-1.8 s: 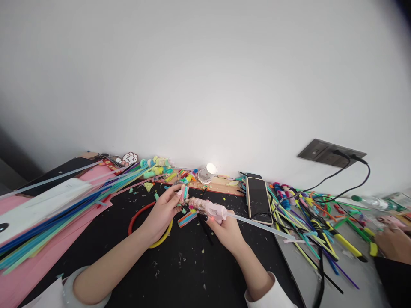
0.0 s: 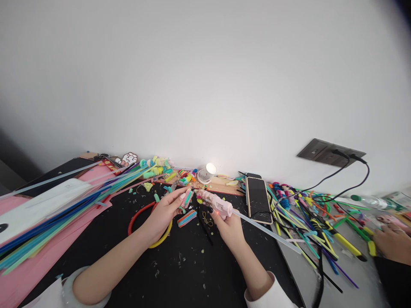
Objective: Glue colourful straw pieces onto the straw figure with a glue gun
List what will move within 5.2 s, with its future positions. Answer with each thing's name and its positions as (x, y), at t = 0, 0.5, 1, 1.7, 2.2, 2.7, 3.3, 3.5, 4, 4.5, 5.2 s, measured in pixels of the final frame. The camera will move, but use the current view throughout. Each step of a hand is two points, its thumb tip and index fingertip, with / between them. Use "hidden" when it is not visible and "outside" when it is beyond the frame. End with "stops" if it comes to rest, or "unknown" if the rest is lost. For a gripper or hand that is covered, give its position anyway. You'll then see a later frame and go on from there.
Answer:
pink hot glue gun: (217, 204) (209, 203) (209, 203) (210, 198) stops
striped straw figure: (187, 198) hidden hidden (203, 209) (209, 205) (210, 203) (208, 204) (207, 206) (198, 212) stops
short light green straw piece: hidden hidden hidden hidden hidden hidden (176, 190) (187, 201) (196, 208) (197, 211) (200, 214)
right hand: (212, 209)/(207, 202) (221, 217)/(216, 201) (215, 209)/(211, 202) (205, 214)/(202, 208) (210, 209)/(209, 207) (211, 208)/(209, 206) (210, 209)/(209, 206) (209, 211)/(208, 207) (202, 215)/(200, 213) stops

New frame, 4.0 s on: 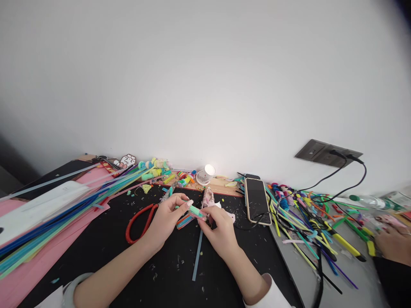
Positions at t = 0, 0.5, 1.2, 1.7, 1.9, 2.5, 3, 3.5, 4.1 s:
striped straw figure: (196, 214) (196, 215) (198, 215) (198, 213) (200, 212) (201, 213) (200, 210) (201, 210) (190, 198)
short light green straw piece: (195, 210) (196, 213) (198, 215) (198, 210) (200, 211) (201, 214) hidden hidden hidden
left hand: (193, 201)/(186, 211) (194, 204)/(188, 215) (192, 208)/(185, 215) (190, 200)/(189, 199) (197, 205)/(197, 204) (201, 211)/(195, 210) (199, 211)/(193, 210) (199, 211)/(194, 210) (189, 197)/(186, 197)
right hand: (201, 216)/(199, 215) (200, 217)/(197, 215) (199, 215)/(198, 215) (202, 215)/(200, 213) (203, 214)/(200, 212) (203, 216)/(198, 212) (205, 214)/(200, 208) (204, 214)/(201, 205) (216, 218)/(216, 202)

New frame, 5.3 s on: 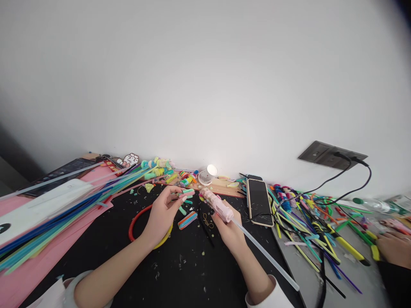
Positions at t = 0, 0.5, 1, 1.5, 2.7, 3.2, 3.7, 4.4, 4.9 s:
pink hot glue gun: (218, 206) (212, 210) (213, 209) (215, 207) (209, 205) (211, 200) stops
striped straw figure: (187, 194) (187, 196) (187, 196) (187, 195) (180, 189) (201, 211) (210, 203) (206, 207) (204, 209)
short light green straw piece: (182, 210) (182, 210) (182, 210) (182, 210) (182, 210) (182, 210) (182, 210) (195, 203) (197, 202)
left hand: (186, 196)/(182, 194) (185, 199)/(182, 193) (185, 199)/(182, 192) (184, 198)/(181, 192) (179, 190)/(173, 185) (197, 212)/(196, 199) (178, 193)/(181, 193) (190, 204)/(189, 206) (192, 203)/(190, 201)
right hand: (214, 213)/(208, 205) (209, 219)/(210, 224) (210, 217)/(208, 221) (211, 215)/(206, 215) (212, 211)/(210, 218) (205, 217)/(202, 207) (215, 209)/(212, 204) (212, 211)/(208, 206) (208, 213)/(205, 208)

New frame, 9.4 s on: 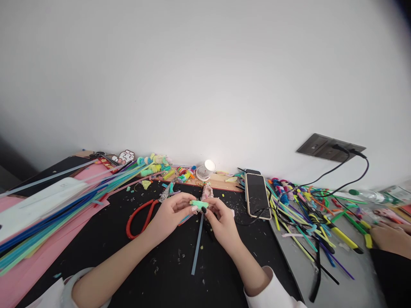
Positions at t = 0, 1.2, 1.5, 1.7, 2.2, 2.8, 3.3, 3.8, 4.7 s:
pink hot glue gun: (208, 194) (208, 194) (208, 194) (208, 194) (208, 194) (208, 201) (213, 203) (211, 205) (213, 202)
striped straw figure: (200, 206) (199, 206) (199, 206) (200, 206) (200, 208) (189, 192) (187, 192) stops
left hand: (199, 207)/(197, 202) (197, 208)/(196, 203) (196, 210)/(197, 204) (197, 210)/(197, 202) (197, 207)/(197, 208) (188, 195)/(187, 189) (184, 195)/(184, 191) stops
right hand: (205, 209)/(200, 204) (201, 211)/(203, 201) (200, 211)/(202, 200) (201, 210)/(200, 204) (203, 210)/(201, 206) (217, 214)/(214, 200) (209, 208)/(208, 212) (207, 211)/(204, 212) (209, 208)/(204, 205)

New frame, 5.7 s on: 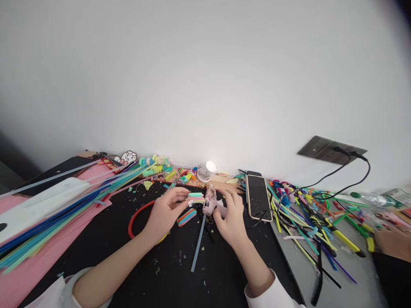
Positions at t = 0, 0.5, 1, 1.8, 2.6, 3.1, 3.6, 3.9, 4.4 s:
striped straw figure: (195, 198) (207, 205) (209, 203) (209, 202) (209, 203) (204, 207) stops
short teal straw piece: hidden (172, 188) (172, 188) (173, 189) (179, 186) (198, 202) (199, 202) (196, 199) (198, 203)
left hand: (191, 200)/(189, 195) (192, 200)/(188, 200) (169, 184)/(164, 189) (171, 183)/(169, 198) (175, 189)/(179, 188) (193, 202)/(193, 205) (193, 202)/(195, 202) (192, 199)/(191, 199) (193, 203)/(193, 201)
right hand: (217, 210)/(215, 192) (209, 209)/(206, 204) (212, 207)/(209, 203) (211, 207)/(209, 203) (210, 208)/(207, 203) (207, 211)/(203, 205) stops

